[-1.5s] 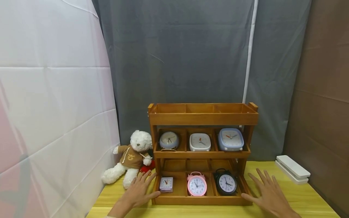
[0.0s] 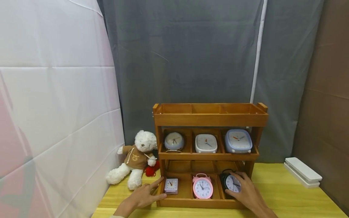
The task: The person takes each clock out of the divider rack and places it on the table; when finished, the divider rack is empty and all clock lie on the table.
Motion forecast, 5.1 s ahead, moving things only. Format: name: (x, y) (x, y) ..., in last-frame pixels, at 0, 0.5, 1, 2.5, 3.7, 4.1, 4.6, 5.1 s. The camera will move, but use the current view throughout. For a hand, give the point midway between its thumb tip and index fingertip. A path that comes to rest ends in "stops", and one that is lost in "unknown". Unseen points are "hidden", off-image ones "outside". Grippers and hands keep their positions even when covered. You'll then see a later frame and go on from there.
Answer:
black round alarm clock: (232, 183) (241, 181) (262, 185) (259, 173) stops
right hand: (219, 180) (227, 179) (246, 183) (247, 171) (245, 178) (231, 180) (212, 180) (198, 181)

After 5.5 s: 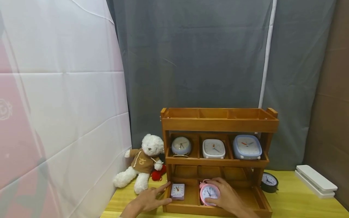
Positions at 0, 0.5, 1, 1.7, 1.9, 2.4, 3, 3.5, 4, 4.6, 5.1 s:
pink round alarm clock: (210, 194) (209, 192) (211, 191) (219, 187) (226, 187) (249, 190) (283, 188) (298, 194) (293, 190) (287, 183) (285, 182)
right hand: (197, 190) (194, 191) (196, 189) (205, 184) (210, 185) (231, 187) (265, 185) (279, 190) (278, 186) (274, 179) (271, 179)

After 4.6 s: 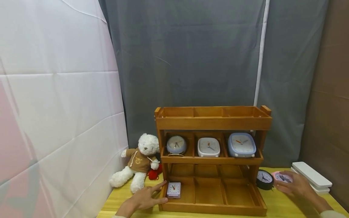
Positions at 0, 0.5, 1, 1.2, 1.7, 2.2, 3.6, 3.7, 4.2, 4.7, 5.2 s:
small lilac square clock: (174, 190) (174, 190) (174, 190) (174, 190) (174, 190) (174, 190) (174, 190) (174, 190) (174, 190) (177, 192) (190, 187)
right hand: (270, 177) (267, 176) (260, 178) (256, 180) (242, 183) (221, 182) (171, 184) (169, 185) (164, 192) (168, 193) (181, 188)

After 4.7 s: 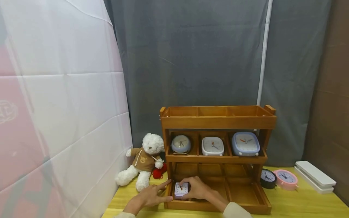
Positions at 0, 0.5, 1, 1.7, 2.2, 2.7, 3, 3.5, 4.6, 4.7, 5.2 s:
small lilac square clock: (182, 190) (195, 185) (210, 185) (242, 183) (268, 181) (281, 189) (279, 193) (273, 194) stops
right hand: (173, 191) (186, 186) (200, 185) (231, 184) (257, 182) (271, 189) (269, 193) (261, 195) (260, 187) (259, 184) (259, 172)

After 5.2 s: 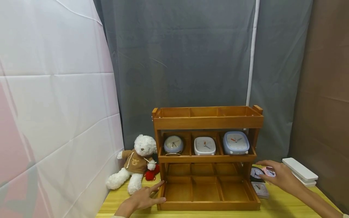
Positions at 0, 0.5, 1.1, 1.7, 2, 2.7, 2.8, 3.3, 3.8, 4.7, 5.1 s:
light blue rounded square clock: (236, 143) (236, 143) (236, 143) (235, 142) (236, 140) (245, 149) (249, 151) (268, 161) (280, 175) (283, 185) (283, 185)
right hand: (249, 170) (249, 151) (231, 144) (223, 144) (226, 142) (234, 151) (237, 153) (256, 165) (266, 175) (270, 183) (270, 183)

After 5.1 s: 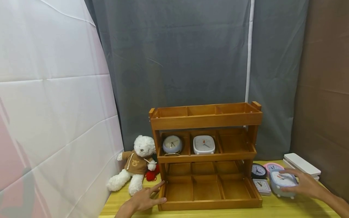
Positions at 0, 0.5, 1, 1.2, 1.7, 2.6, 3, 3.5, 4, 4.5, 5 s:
white rounded square clock: (204, 145) (204, 145) (204, 145) (204, 145) (204, 145) (204, 145) (204, 145) (201, 143) (203, 142) (206, 144) (218, 149)
right hand: (272, 180) (271, 177) (257, 170) (253, 167) (245, 157) (211, 144) (198, 144) (192, 145) (193, 144) (197, 145) (210, 151)

